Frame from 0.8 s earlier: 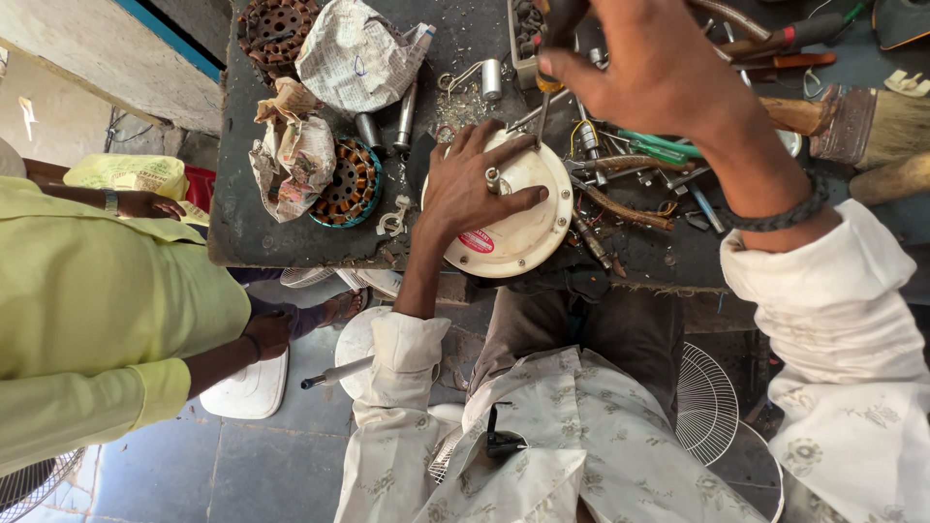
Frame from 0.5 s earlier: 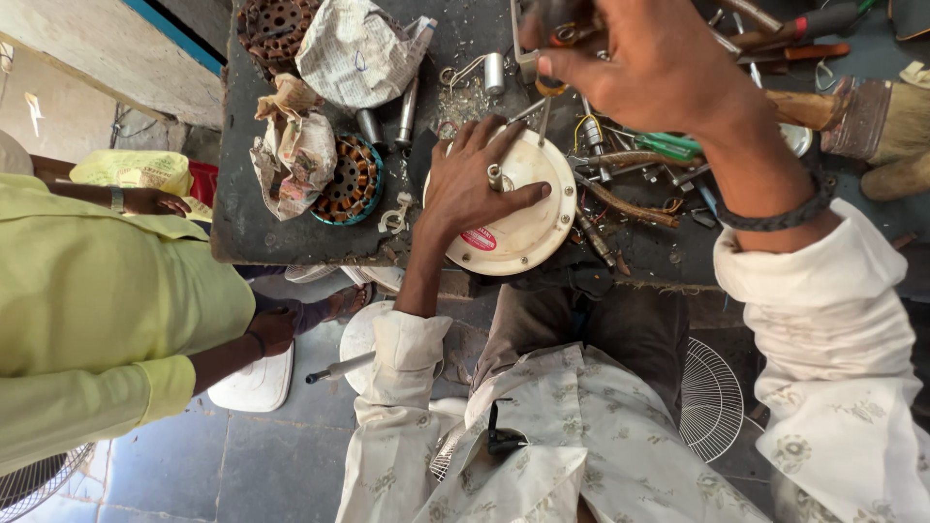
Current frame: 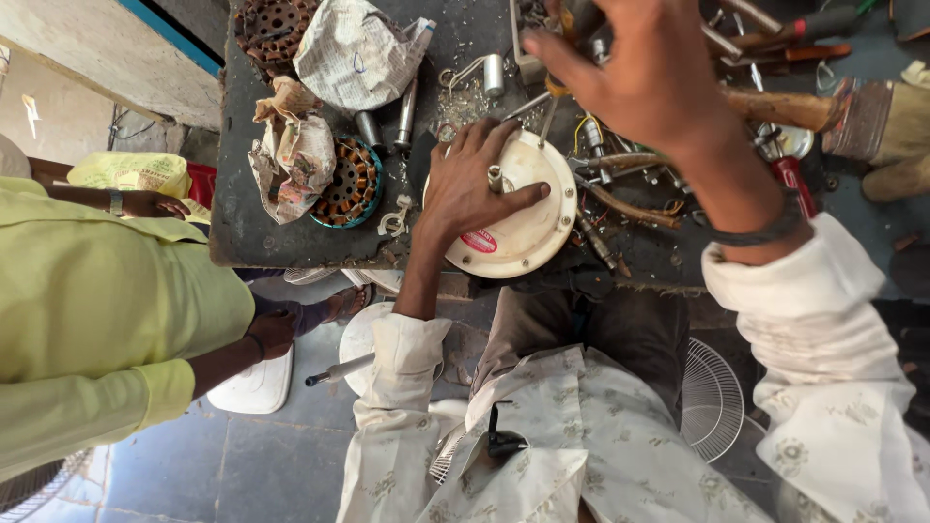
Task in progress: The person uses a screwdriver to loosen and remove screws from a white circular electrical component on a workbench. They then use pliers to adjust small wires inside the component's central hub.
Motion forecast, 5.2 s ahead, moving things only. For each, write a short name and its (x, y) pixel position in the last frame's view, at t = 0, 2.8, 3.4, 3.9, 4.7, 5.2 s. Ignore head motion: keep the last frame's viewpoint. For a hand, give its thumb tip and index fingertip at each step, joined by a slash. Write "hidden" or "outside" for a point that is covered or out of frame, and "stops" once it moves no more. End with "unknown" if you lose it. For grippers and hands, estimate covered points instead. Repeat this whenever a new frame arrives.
black and amber handled screwdriver: (558, 80) hidden (577, 95) (620, 181) stops
left hand: (542, 199)/(512, 123) (546, 205)/(525, 132) (525, 170)/(483, 134) (526, 201)/(457, 159) (515, 193)/(515, 183) (530, 209)/(498, 136)

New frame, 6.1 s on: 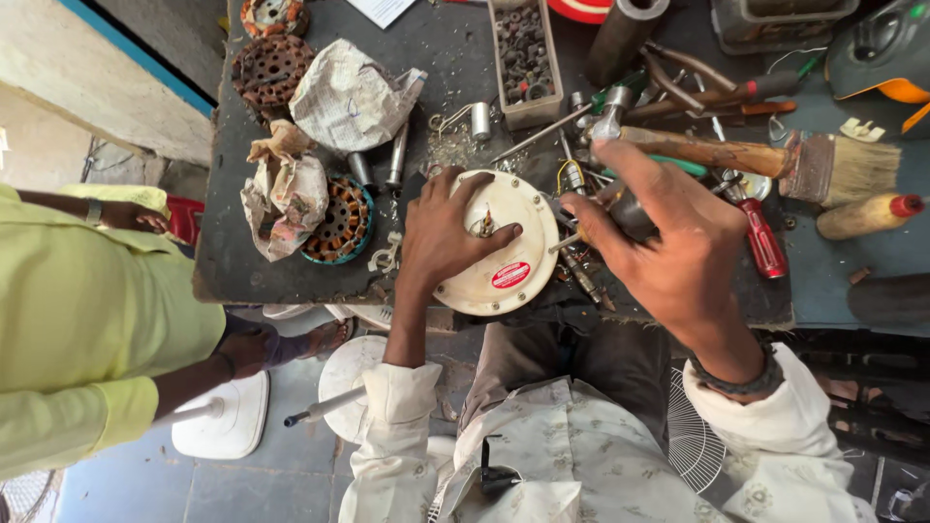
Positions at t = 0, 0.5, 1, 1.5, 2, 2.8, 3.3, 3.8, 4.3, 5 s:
black and amber handled screwdriver: (607, 215) (617, 220) (599, 227) (577, 235) (596, 244) (605, 238) (590, 257) (584, 230) (682, 247) (609, 243)
left hand: (514, 239)/(486, 180) (518, 236)/(488, 179) (514, 236)/(479, 176) (512, 235)/(480, 185) (515, 236)/(483, 184) (519, 242)/(494, 189) (518, 239)/(490, 189) (518, 242)/(495, 189) (508, 236)/(440, 190) (483, 238)/(476, 204)
right hand: (570, 218)/(588, 153) (587, 205)/(623, 173) (598, 235)/(594, 244) (623, 287)/(616, 273) (655, 194)/(630, 220) (672, 189)/(654, 220) (670, 322)/(645, 327) (641, 231)/(621, 247) (841, 233)/(772, 239) (697, 179)/(661, 213)

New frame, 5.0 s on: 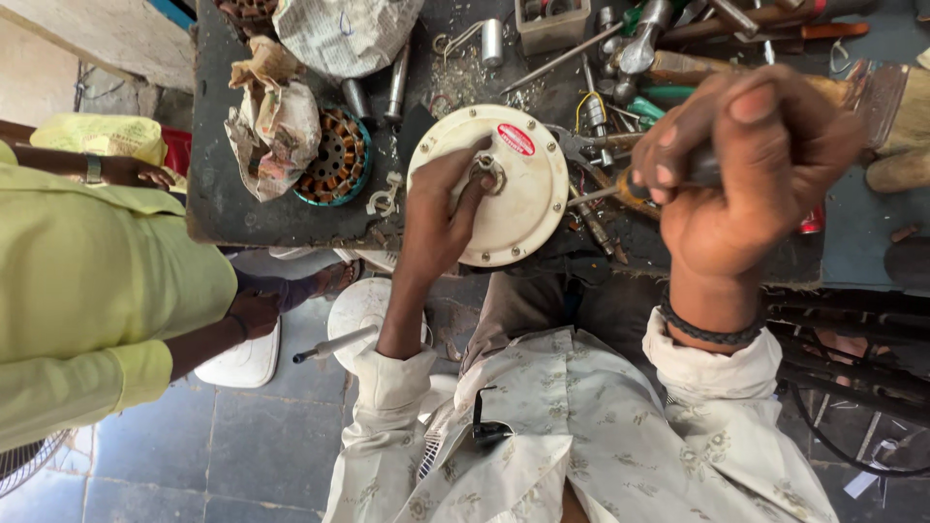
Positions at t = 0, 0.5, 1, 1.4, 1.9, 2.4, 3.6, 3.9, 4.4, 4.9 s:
black and amber handled screwdriver: (634, 185) (600, 167) (619, 187) (632, 189) (611, 193) (614, 200) (595, 203) (616, 191) (619, 201) (612, 207)
left hand: (488, 178)/(481, 139) (506, 177)/(491, 159) (521, 185)/(505, 146) (526, 183)/(501, 122) (523, 178)/(498, 119) (526, 181)/(502, 121) (523, 178)/(501, 122) (519, 174)/(498, 121) (520, 175)/(502, 121) (527, 180)/(506, 116)
right hand: (756, 103)/(700, 148) (624, 117)/(627, 84) (596, 202)/(629, 105) (597, 214)/(617, 113) (596, 196)/(591, 117) (581, 203)/(600, 132) (664, 212)/(630, 223) (738, 127)/(665, 157) (743, 117)/(669, 143) (698, 207)/(652, 215)

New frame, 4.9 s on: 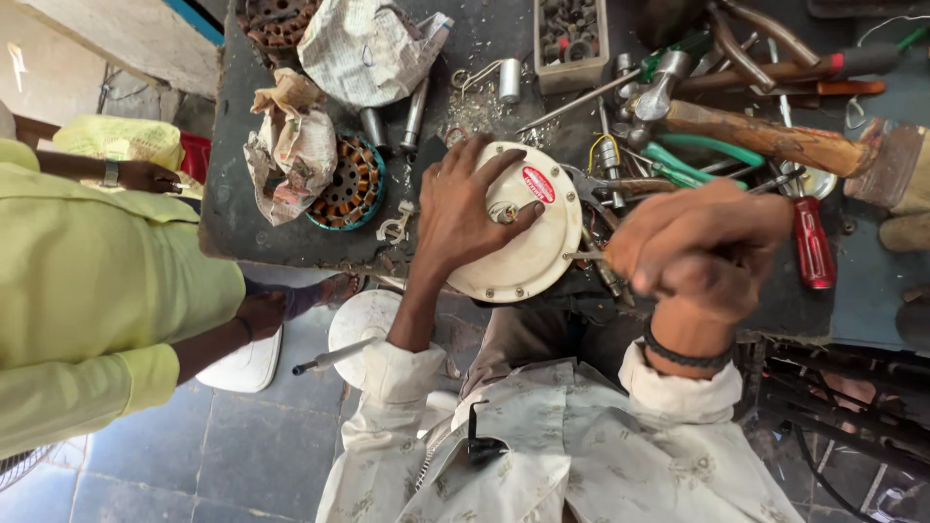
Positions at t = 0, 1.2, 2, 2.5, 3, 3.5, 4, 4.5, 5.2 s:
black and amber handled screwdriver: (616, 257) (615, 275) (814, 127) (736, 109) stops
small metal shaft clamp: (395, 227) (395, 227) (395, 227) (395, 227) (395, 227) (400, 227) (387, 229) (503, 256) (497, 206)
left hand: (534, 214)/(516, 152) (537, 219)/(524, 152) (531, 220)/(489, 198) (508, 214)/(499, 191) (498, 209)/(490, 186) (407, 226)/(399, 208) (401, 225)/(387, 211) (502, 270)/(496, 229) (494, 207)/(496, 187)
right hand: (699, 264)/(654, 265) (706, 240)/(668, 259) (874, 182)/(870, 165) (657, 176)/(654, 171) (505, 205)/(506, 197) (573, 205)/(572, 199) (575, 228)/(580, 219) (517, 263)/(522, 242) (502, 224)/(516, 216)

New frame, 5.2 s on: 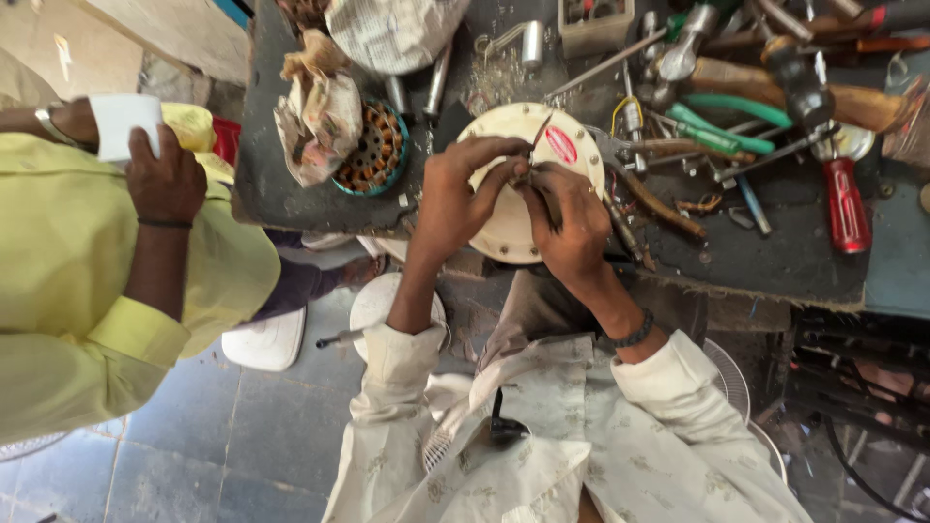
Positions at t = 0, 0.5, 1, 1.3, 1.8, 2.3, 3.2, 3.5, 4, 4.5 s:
black and amber handled screwdriver: (780, 54) (780, 54) (780, 54) (782, 59) (730, 250) (661, 236) (643, 260) stops
small metal shaft clamp: (520, 167) (515, 174) (510, 182) stops
left hand: (517, 168)/(519, 147) (516, 198)/(512, 149) (515, 198)/(502, 158) (518, 196)/(501, 158) (518, 193)/(497, 157) (516, 188)/(495, 150) (516, 194)/(496, 156) stops
right hand: (524, 188)/(539, 177) (529, 182)/(539, 163) (695, 117)/(731, 84) (747, 120)/(784, 72) (835, 281)/(905, 270) (721, 269)/(764, 256) (656, 286)/(689, 270) (647, 291)/(679, 266) (644, 286)/(676, 260) (640, 292)/(670, 259)

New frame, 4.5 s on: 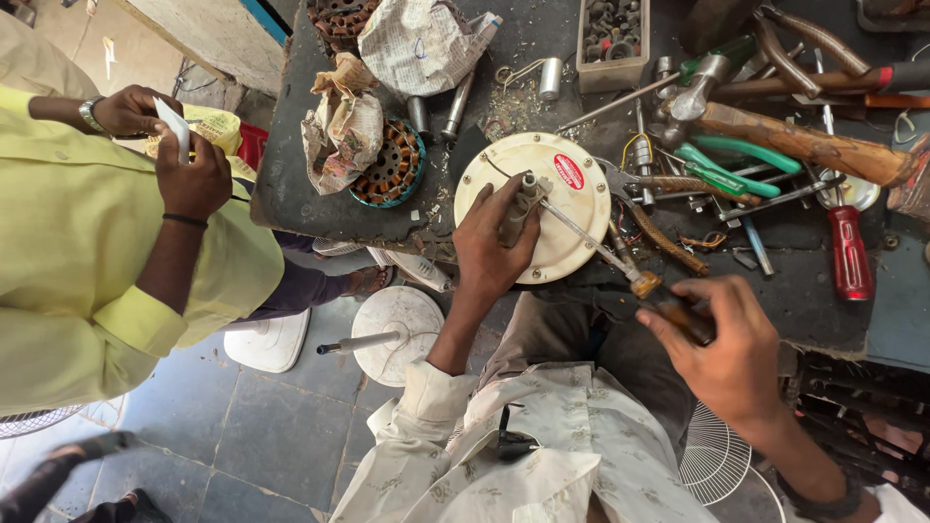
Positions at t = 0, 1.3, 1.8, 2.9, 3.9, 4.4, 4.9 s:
black and amber handled screwdriver: (647, 286) (645, 291) (645, 286) (642, 293) (643, 293) (646, 292) (637, 302)
right hand: (647, 315)/(678, 284) (651, 312)/(670, 292) (652, 311)/(675, 289) (646, 322)/(668, 297) (645, 321)/(675, 296) (656, 312)/(674, 293) (644, 326)/(658, 300)

